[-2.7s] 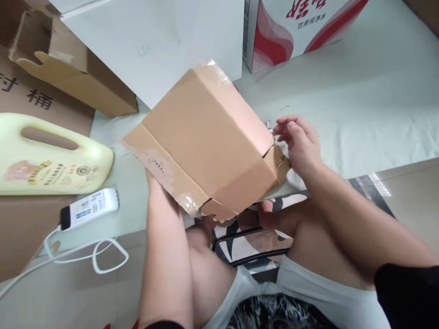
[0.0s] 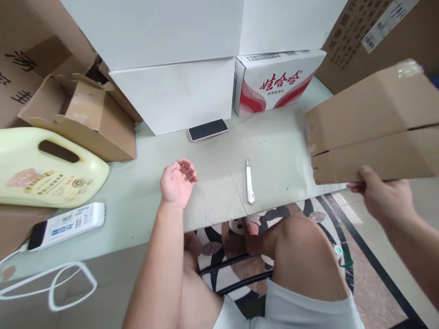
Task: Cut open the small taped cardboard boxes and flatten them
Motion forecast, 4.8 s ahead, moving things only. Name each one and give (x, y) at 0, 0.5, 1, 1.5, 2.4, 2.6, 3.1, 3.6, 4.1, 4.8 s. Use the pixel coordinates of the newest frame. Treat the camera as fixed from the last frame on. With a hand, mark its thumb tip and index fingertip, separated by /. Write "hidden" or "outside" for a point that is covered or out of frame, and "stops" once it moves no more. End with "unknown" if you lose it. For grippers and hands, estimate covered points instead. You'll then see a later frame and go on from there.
small brown cardboard box with open flaps: (374, 128) (327, 80) stops
small brown cardboard box with clear-taped bottom: (86, 117) (86, 117) (86, 117) (86, 117) (86, 117) (86, 117) (95, 119) (97, 116) (152, 168) (174, 165)
white utility knife: (250, 183) (250, 183) (250, 183) (250, 183) (229, 172) (230, 173) (229, 172) (230, 172) (240, 158) (244, 151)
left hand: (177, 163)/(185, 165) (183, 160)/(190, 162) (187, 165)/(191, 169) (177, 166)/(182, 171) (139, 157)/(139, 158) (132, 141)/(123, 137) (112, 129)/(91, 117) (84, 108)/(79, 99) (162, 158)/(160, 159) (155, 189)/(163, 198)
right hand: (346, 174)/(359, 183) (339, 109)/(349, 101) unknown

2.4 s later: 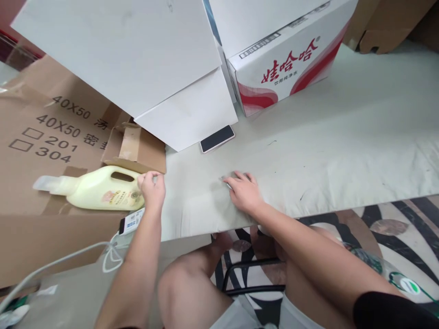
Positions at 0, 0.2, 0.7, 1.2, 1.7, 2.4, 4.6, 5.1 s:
small brown cardboard box with clear-taped bottom: (136, 149) (136, 149) (139, 149) (138, 148) (168, 184) (187, 179) (192, 198) (194, 181)
white utility knife: (228, 185) (229, 185) (228, 185) (227, 186) (233, 173) (231, 169) (232, 198) (207, 212)
left hand: (161, 177)/(161, 178) (155, 166)/(149, 164) (142, 159)/(128, 156) (121, 153)/(115, 150) (150, 193)/(148, 194) (156, 211)/(162, 218) unknown
right hand: (234, 189)/(224, 182) (235, 190)/(223, 182) (234, 189)/(223, 182) (232, 190)/(219, 181) (229, 175)/(229, 174) (225, 164)/(231, 168) (221, 187)/(222, 194) (201, 211)/(191, 196)

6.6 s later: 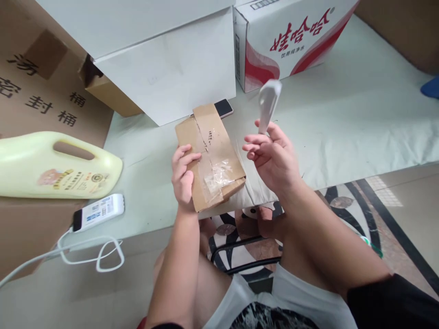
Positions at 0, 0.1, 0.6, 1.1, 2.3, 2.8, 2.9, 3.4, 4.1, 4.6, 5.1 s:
white utility knife: (268, 108) (301, 148) (287, 184) (282, 191) (286, 204) (308, 212) (315, 208) (287, 206) (286, 208) (292, 192) (300, 187)
right hand: (257, 135)/(252, 129) (266, 127)/(260, 132) (230, 171)/(235, 171) (230, 178)/(238, 178) (235, 186)/(240, 186) (240, 193)/(249, 199) (243, 196)/(254, 203) (237, 186)/(242, 185) (233, 187)/(232, 185) (240, 180)/(232, 182) (243, 179)/(236, 184)

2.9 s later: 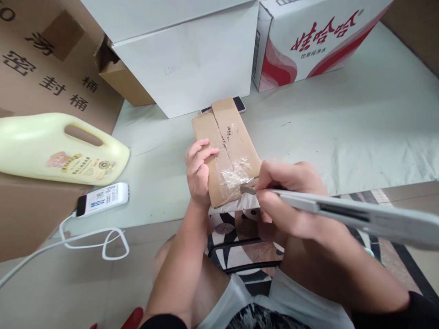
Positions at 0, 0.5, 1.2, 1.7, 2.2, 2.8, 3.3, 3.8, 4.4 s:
white utility knife: (343, 214) (307, 209) (304, 211) (311, 196) (320, 191) (312, 190) (306, 191) (306, 193) (306, 196)
left hand: (201, 166)/(217, 153) (203, 164)/(218, 153) (203, 165)/(219, 153) (203, 165)/(219, 153) (203, 165)/(219, 153) (203, 165)/(219, 152) (205, 164)/(219, 153) (215, 165)/(220, 153) (216, 164)/(219, 154)
right hand: (259, 194)/(271, 203) (251, 184)/(258, 183) (247, 185)/(246, 182) (254, 178)/(245, 180) (258, 178)/(250, 182) (254, 177)/(243, 176) stops

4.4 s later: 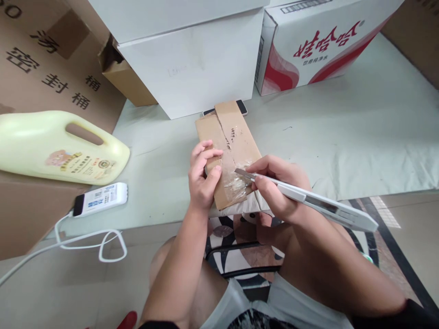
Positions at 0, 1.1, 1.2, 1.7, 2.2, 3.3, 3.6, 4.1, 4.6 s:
white utility knife: (310, 201) (309, 204) (309, 204) (310, 204) (310, 203) (318, 206) (319, 207) (311, 219) (299, 224)
left hand: (219, 167)/(222, 157) (215, 163)/(220, 157) (215, 163)/(221, 157) (215, 163)/(221, 157) (215, 164)/(222, 157) (241, 178)/(229, 157) (238, 175)/(228, 159) stops
right hand: (255, 181)/(247, 178) (256, 182)/(249, 180) (256, 182)/(249, 180) (255, 181)/(249, 180) (257, 181)/(249, 180) (263, 183)/(266, 182) (261, 186)/(267, 186) (261, 193)/(267, 195) (262, 191)/(265, 196)

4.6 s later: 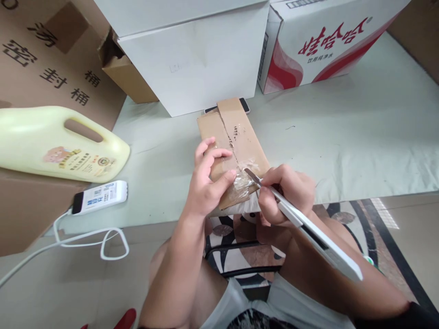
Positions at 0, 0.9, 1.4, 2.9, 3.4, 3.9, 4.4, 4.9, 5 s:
white utility knife: (305, 226) (312, 224) (312, 220) (310, 218) (310, 223) (308, 221) (308, 221) (306, 223) (306, 224)
left hand: (238, 175)/(230, 158) (234, 170)/(230, 158) (224, 166)/(230, 159) (223, 166)/(230, 158) stops

